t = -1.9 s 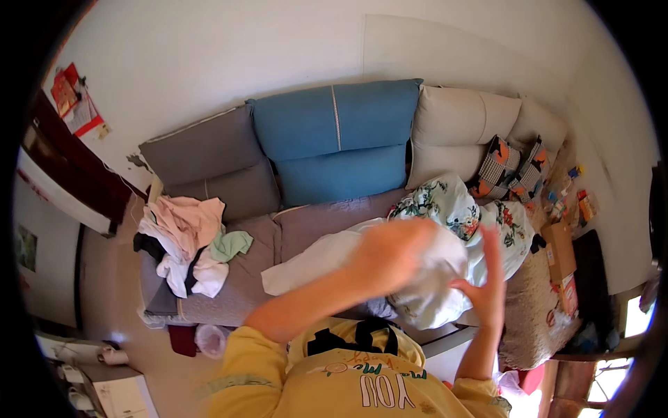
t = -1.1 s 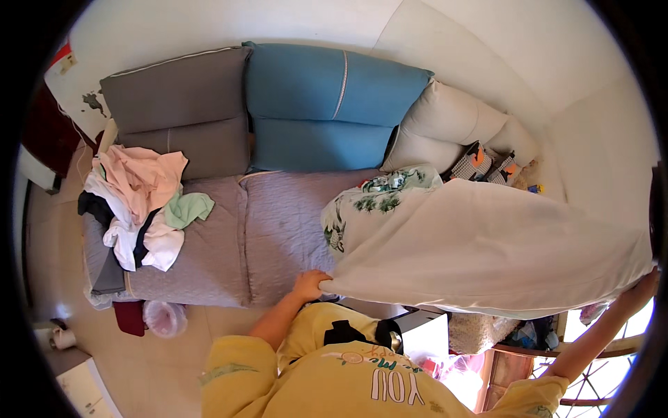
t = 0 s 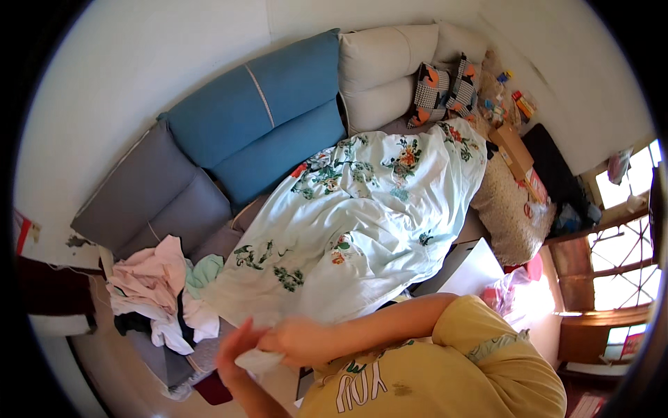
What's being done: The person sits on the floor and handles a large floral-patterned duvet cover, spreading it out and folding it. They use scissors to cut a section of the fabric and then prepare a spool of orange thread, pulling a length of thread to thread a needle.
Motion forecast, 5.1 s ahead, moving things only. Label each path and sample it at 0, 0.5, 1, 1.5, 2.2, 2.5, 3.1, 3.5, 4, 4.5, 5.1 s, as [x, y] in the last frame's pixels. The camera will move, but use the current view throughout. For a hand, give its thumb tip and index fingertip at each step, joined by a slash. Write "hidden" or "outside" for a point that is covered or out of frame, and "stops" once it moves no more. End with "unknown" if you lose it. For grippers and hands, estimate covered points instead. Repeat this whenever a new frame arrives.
floral-patterned pale duvet cover: [355, 225] [407, 217] [412, 217] [387, 200] [419, 161] [366, 210] [368, 190] [396, 170] [401, 173] [433, 153] [453, 157]
left hand: [245, 325]/[253, 314] [125, 279]/[117, 259] [52, 312]/[44, 306] [64, 271]/[60, 261] [88, 317]/[87, 312] [147, 346]/[147, 341] [358, 277]/[343, 238] [349, 257]/[351, 252] [186, 272]/[183, 265] [469, 140]/[458, 133] [421, 112]/[401, 102]
right hand: [282, 363]/[263, 349] [385, 260]/[385, 254] [437, 244]/[425, 258] [443, 187]/[433, 188] [551, 113]/[546, 108] [438, 253]/[433, 250] [370, 234]/[365, 232] [427, 192]/[417, 194] [479, 178]/[474, 176] [455, 194]/[450, 186] [465, 162]/[463, 154]

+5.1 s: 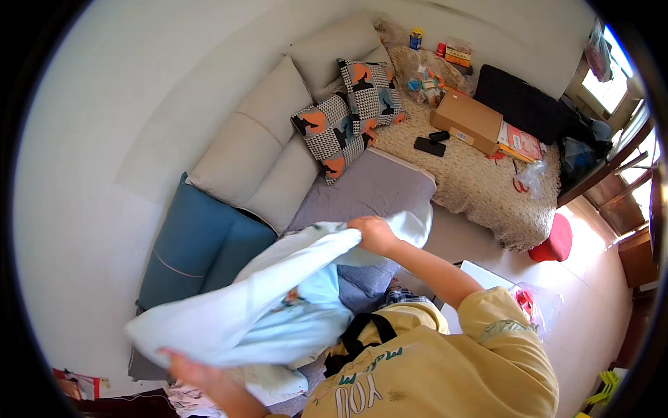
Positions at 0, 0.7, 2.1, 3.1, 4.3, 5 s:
floral-patterned pale duvet cover: [282, 298] [232, 300] [263, 305] [300, 249] [320, 287] [330, 257]
right hand: [353, 241]/[346, 233] [329, 143]/[328, 141] [432, 119]/[424, 116] [474, 74]/[465, 75] [519, 91]/[512, 92] [466, 160]/[468, 160]

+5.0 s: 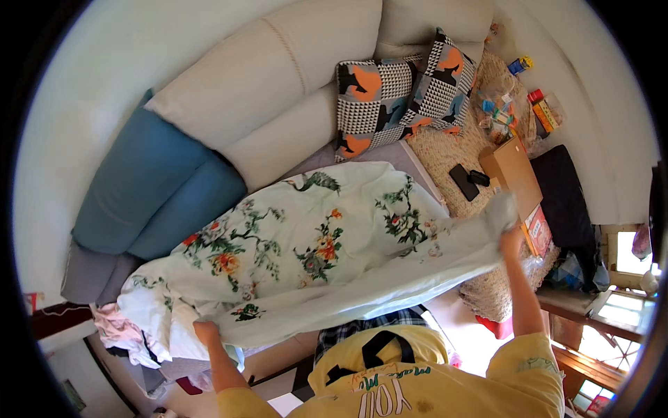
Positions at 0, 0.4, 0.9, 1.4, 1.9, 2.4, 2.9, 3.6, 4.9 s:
floral-patterned pale duvet cover: [308, 256] [324, 242] [331, 244] [315, 270] [302, 261] [321, 266] [357, 265] [306, 261] [298, 271]
left hand: [209, 321]/[198, 320] [275, 214]/[271, 201] [318, 213]/[314, 201] [284, 272]/[289, 260] [193, 215]/[190, 196] [202, 243]/[195, 176] [410, 222]/[422, 189] [279, 155]/[279, 147] [230, 202]/[284, 146]
right hand: [499, 237]/[500, 237] [427, 215]/[429, 218] [424, 224]/[423, 213] [463, 234]/[466, 221] [560, 163]/[553, 146] [548, 176]/[548, 146] [559, 225]/[575, 158] [451, 208]/[452, 196] [432, 256]/[440, 226]

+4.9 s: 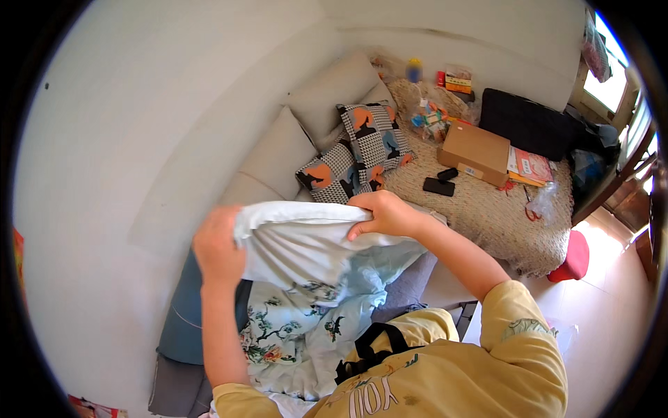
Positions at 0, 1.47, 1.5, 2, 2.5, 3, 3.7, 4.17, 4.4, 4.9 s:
floral-patterned pale duvet cover: [313, 293] [363, 222] [369, 216] [384, 202] [393, 199] [386, 203] [374, 318] [374, 318] [347, 338] [334, 326]
left hand: [236, 227]/[239, 208] [160, 141]/[157, 140] [175, 130]/[172, 130] [327, 136]/[321, 136] [316, 136]/[311, 137] [334, 154]/[327, 145] [387, 373]/[385, 372] [367, 406]/[372, 411] [360, 399]/[365, 402] [263, 413]/[265, 410]
right hand: [357, 233]/[354, 216] [522, 196]/[522, 197] [519, 190]/[520, 192] [447, 197]/[449, 197] [471, 169]/[474, 168] [473, 186]/[474, 189] [465, 281]/[462, 285] [413, 330]/[421, 343] [421, 306]/[417, 312] [416, 273]/[416, 273]

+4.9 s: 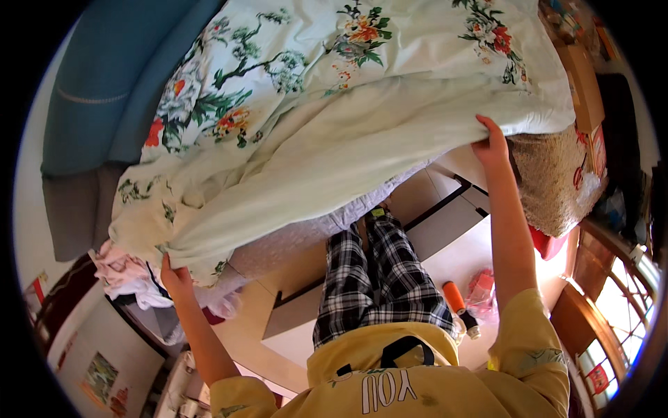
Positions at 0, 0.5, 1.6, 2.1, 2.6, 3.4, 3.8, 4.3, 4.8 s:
floral-patterned pale duvet cover: [324, 120] [305, 113] [264, 131] [255, 135] [263, 150] [263, 142] [217, 164] [275, 151] [379, 97]
left hand: [169, 255]/[173, 247] [221, 193]/[215, 191] [241, 224]/[242, 206] [211, 214]/[200, 197] [226, 274]/[229, 267] [224, 236]/[219, 225] [276, 268]/[272, 258] [197, 250]/[205, 243] [291, 97]/[304, 88]
right hand: [480, 115]/[476, 114] [429, 120]/[425, 125] [385, 111]/[379, 101] [383, 119]/[356, 97] [447, 179]/[443, 171] [358, 175]/[362, 177] [240, 187]/[250, 179] [333, 246]/[329, 237] [466, 303]/[485, 252]

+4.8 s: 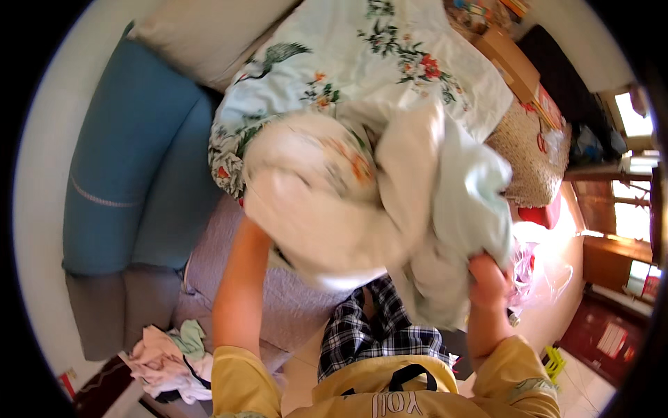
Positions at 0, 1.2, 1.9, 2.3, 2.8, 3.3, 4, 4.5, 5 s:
floral-patterned pale duvet cover: [360, 157] [377, 107] [363, 192] [372, 220] [351, 235] [355, 255] [345, 199] [347, 190] [352, 234]
left hand: [294, 176]/[300, 167] [340, 98]/[341, 98] [262, 332]/[284, 338] [293, 295]/[310, 309] [316, 306]/[326, 322] [417, 201]/[424, 211] [349, 128]/[355, 133] [415, 113]/[404, 92] [407, 28]/[413, 39]
right hand: [467, 260]/[461, 220] [355, 179]/[370, 168] [403, 285]/[408, 291] [438, 340]/[444, 345] [323, 302]/[335, 304] [317, 338]/[329, 338] [314, 372]/[320, 370] [312, 401]/[314, 405] [311, 394]/[313, 395]

